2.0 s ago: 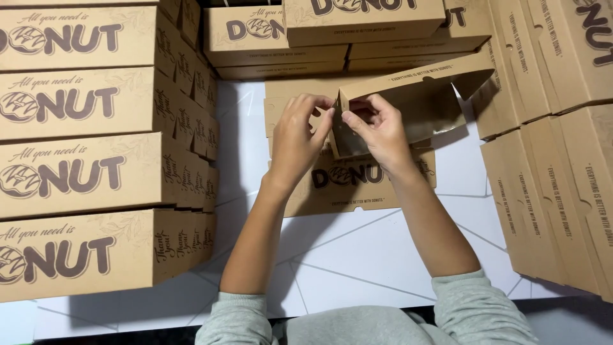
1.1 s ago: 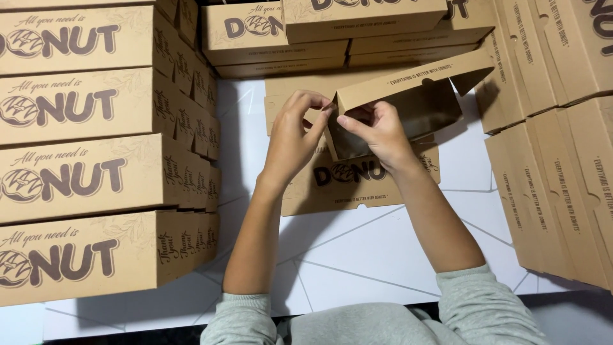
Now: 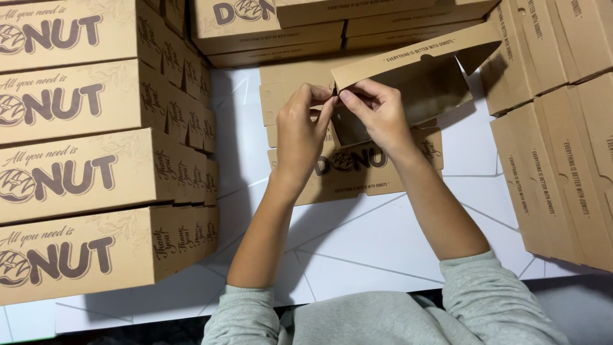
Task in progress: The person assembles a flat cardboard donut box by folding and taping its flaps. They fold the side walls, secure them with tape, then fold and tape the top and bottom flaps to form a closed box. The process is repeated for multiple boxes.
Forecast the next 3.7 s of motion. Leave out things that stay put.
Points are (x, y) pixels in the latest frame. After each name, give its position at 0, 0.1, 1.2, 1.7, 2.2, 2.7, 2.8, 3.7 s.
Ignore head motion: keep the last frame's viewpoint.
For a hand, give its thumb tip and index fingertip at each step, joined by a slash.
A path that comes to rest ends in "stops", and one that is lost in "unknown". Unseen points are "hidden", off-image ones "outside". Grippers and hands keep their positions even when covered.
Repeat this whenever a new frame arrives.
assembled brown donut box: (407, 84) (406, 83) (345, 100) (343, 96) (342, 96) (348, 99) (347, 99) (343, 91)
left hand: (333, 100)/(329, 99) (332, 99)/(326, 97) (260, 101)/(262, 79) (262, 102)/(263, 77) (259, 103)/(266, 88) (296, 104)/(285, 81) (294, 88)/(285, 83) (288, 85)/(272, 81)
right hand: (341, 94)/(340, 82) (343, 93)/(338, 81) (426, 92)/(424, 63) (428, 83)/(424, 56) (429, 87)/(412, 64) (410, 92)/(405, 64) (413, 75)/(399, 68) (393, 81)/(397, 61)

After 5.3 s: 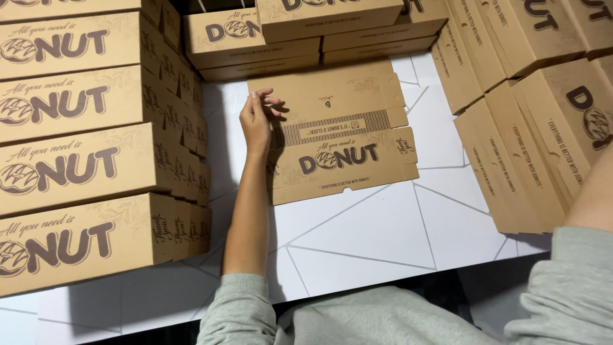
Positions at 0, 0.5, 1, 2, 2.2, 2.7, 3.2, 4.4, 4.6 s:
flat cardboard donut box blank: (335, 128) (335, 128) (335, 128) (335, 128) (335, 128) (309, 134) (313, 133) (337, 110) (326, 148)
left hand: (252, 94)/(272, 91) (250, 91)/(268, 88) (261, 95)/(274, 93) (323, 202)/(319, 171) (323, 201)/(319, 172) (320, 198)/(318, 174) (320, 194)/(317, 175) (232, 77)/(213, 109) (249, 101)/(231, 115)

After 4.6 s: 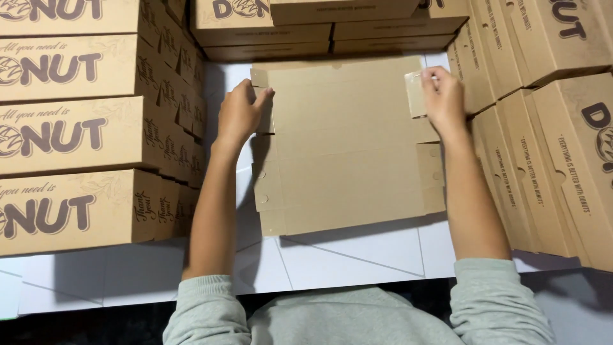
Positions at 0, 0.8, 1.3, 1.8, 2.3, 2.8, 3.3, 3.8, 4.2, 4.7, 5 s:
flat cardboard donut box blank: (347, 146) (334, 121) (333, 114) stops
left hand: (268, 88)/(249, 101) (318, 192)/(323, 170) (284, 159)/(282, 149) (329, 182)/(326, 150) (327, 182)/(322, 148) (322, 179)/(323, 148) (336, 188)/(339, 156) (331, 184)/(322, 147) (338, 192)/(335, 155) (327, 180)/(313, 144) (336, 188)/(327, 150)
right hand: (426, 73)/(422, 77) (342, 190)/(348, 166) (378, 155)/(384, 142) (337, 180)/(328, 155) (335, 178)/(337, 145) (346, 170)/(344, 141) (353, 160)/(355, 133) (359, 159)/(364, 133) (353, 162)/(360, 132) (357, 162)/(366, 130) (343, 170)/(347, 140)

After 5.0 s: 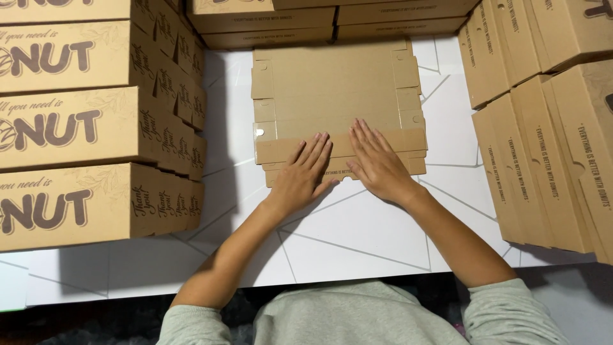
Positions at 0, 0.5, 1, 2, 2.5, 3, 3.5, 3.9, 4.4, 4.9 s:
flat cardboard donut box blank: (337, 103) (337, 101) (338, 102) (338, 104) (338, 104) (335, 103) (332, 112) (340, 112) (339, 113) (338, 119)
left hand: (338, 180)/(330, 141) (339, 181)/(338, 145) (322, 167)/(311, 131) (336, 180)/(330, 142) (344, 191)/(341, 151) (294, 160)/(278, 144) (264, 131)/(248, 123) (264, 116)/(250, 113) (265, 122)/(249, 111) (268, 117)/(248, 104)
right hand: (346, 161)/(350, 130) (342, 162)/(344, 132) (357, 201)/(361, 134) (344, 214)/(338, 155) (347, 179)/(343, 146) (385, 150)/(398, 129) (397, 144)/(401, 135) (412, 126)/(414, 112) (413, 108)/(419, 103) (410, 104)/(417, 89)

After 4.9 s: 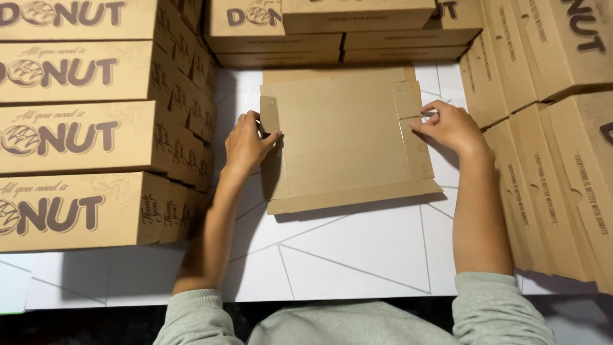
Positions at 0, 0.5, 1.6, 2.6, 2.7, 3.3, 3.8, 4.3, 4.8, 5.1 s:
flat cardboard donut box blank: (345, 140) (345, 127) (351, 119) (348, 147) (347, 147) (342, 134) stops
left hand: (278, 136)/(260, 123) (262, 110)/(264, 106) (277, 125)/(256, 90) (343, 180)/(329, 133) (351, 188)/(334, 138) (332, 123)/(325, 97) (341, 128)/(337, 103) (344, 127)/(337, 102) (341, 124)/(323, 98) (328, 116)/(302, 92)
right hand: (414, 128)/(422, 114) (406, 120)/(427, 98) (410, 104)/(414, 94) (452, 96)/(428, 82) (426, 98)/(408, 85) (336, 121)/(335, 100) (341, 125)/(338, 106) (353, 120)/(354, 101) (350, 121)/(360, 98) (350, 121)/(360, 97)

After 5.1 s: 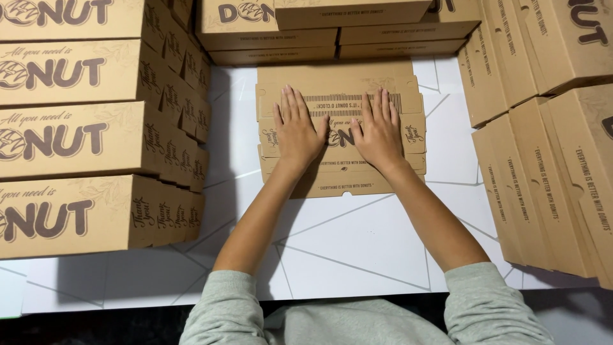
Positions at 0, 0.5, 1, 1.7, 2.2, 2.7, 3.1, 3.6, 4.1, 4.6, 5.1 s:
left hand: (329, 116)/(302, 92) (328, 117)/(296, 94) (344, 126)/(334, 99) (343, 129)/(342, 103) (346, 132)/(346, 106) (327, 128)/(319, 103) (317, 122)/(312, 99) (330, 130)/(333, 110) (327, 127)/(325, 103) (325, 127)/(323, 103) (321, 122)/(304, 96)
right hand: (351, 120)/(361, 96) (352, 120)/(369, 95) (354, 119)/(370, 95) (347, 128)/(345, 104) (348, 124)/(349, 103) (340, 126)/(339, 105) (357, 120)/(357, 101) (361, 123)/(363, 103) (343, 127)/(339, 106) (349, 120)/(351, 98) (362, 117)/(377, 94)

